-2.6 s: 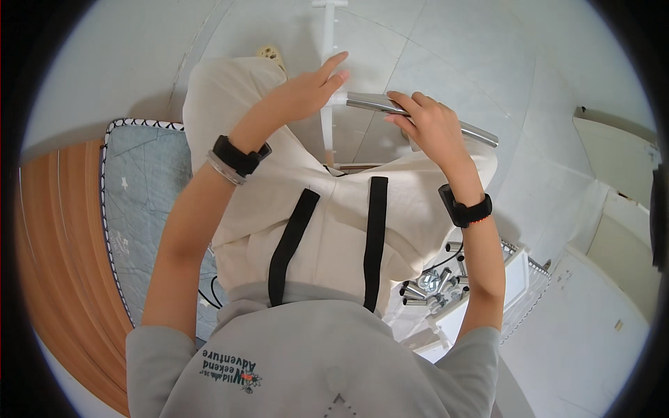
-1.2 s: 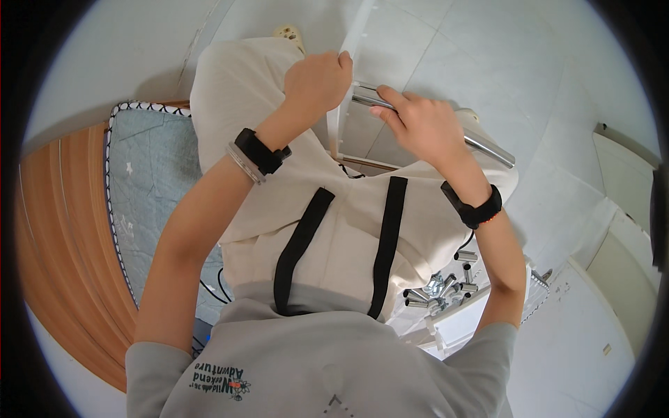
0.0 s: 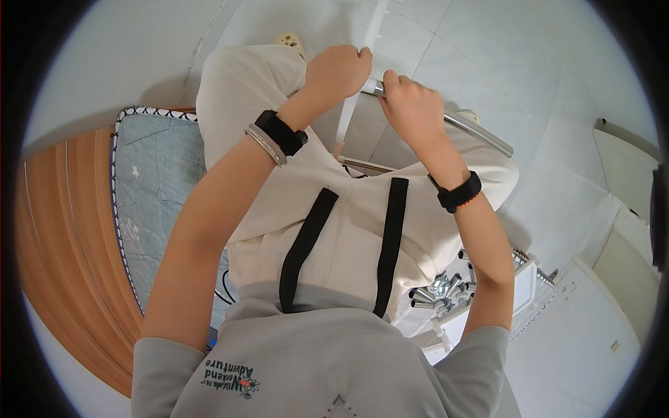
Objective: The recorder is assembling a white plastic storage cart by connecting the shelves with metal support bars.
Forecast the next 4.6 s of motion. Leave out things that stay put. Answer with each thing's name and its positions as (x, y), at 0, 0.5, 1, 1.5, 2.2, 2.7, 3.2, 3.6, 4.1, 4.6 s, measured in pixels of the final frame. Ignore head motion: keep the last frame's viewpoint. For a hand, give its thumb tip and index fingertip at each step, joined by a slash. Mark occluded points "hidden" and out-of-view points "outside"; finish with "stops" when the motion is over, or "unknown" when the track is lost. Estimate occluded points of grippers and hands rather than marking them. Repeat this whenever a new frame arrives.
white plastic shelf with metal bars attached: (361, 75) (361, 79) (358, 70) (359, 67) (358, 67) (361, 71) (363, 78) (362, 81) (350, 88) (338, 93)
long metal support bar: (446, 114) (449, 118) (447, 104) (448, 112) (442, 120) (438, 129) (439, 140) (435, 155) (423, 171) (415, 168)
left hand: (364, 50)/(351, 69) (366, 58)/(355, 78) (370, 49)/(351, 59) (379, 45)/(354, 58) (371, 51)/(352, 64) (372, 63)/(355, 74) (371, 77)/(354, 89) (365, 96)/(350, 101) (358, 32)/(344, 15) (348, 31)/(338, 12)
right hand: (384, 93)/(394, 93) (391, 100)/(399, 100) (389, 86)/(395, 86) (388, 81)/(396, 77) (392, 104)/(408, 99) (370, 103)/(384, 96) (370, 119)/(377, 108) (365, 136)/(375, 124) (361, 171)/(366, 161) (429, 197)/(435, 196)

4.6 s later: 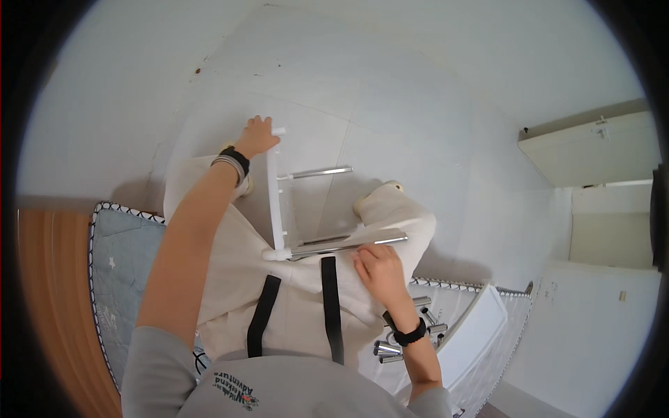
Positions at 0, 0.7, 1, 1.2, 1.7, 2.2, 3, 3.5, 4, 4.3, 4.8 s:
white plastic shelf with metal bars attached: (275, 193) (278, 193) (271, 193) (266, 183) (260, 161) (279, 166) (274, 162) (273, 162) (273, 161) (268, 158) (267, 158)
long metal support bar: (349, 245) (350, 245) (344, 237) (341, 222) (333, 200) (329, 228) (316, 224) (313, 225) (301, 227) (307, 221) (301, 222)
white plastic shelf tray: (471, 336) (471, 336) (471, 336) (471, 336) (471, 336) (469, 337) (497, 346) (492, 338) (471, 334) stops
white plastic shelf tray: hidden (445, 406) (445, 406) (445, 406) (445, 406) (445, 406) (445, 406) (445, 406) (445, 406) (459, 384) (481, 369)
left hand: (276, 138)/(267, 122) (268, 135)/(267, 118) (257, 134)/(253, 117) (252, 127)/(247, 112) (248, 100)/(242, 88) (272, 123)/(271, 108) (261, 121)/(261, 106) (253, 120)/(250, 105) (252, 119)/(250, 104) stops
right hand: (354, 260)/(360, 258) (396, 275)/(397, 275) (413, 270)/(413, 276) (439, 273)/(437, 281) (476, 333)/(472, 332) (429, 353)/(443, 354) (471, 376)/(483, 373) (458, 362)/(473, 357) (418, 417)/outside (404, 416)/(403, 417) (434, 409)/(440, 409)

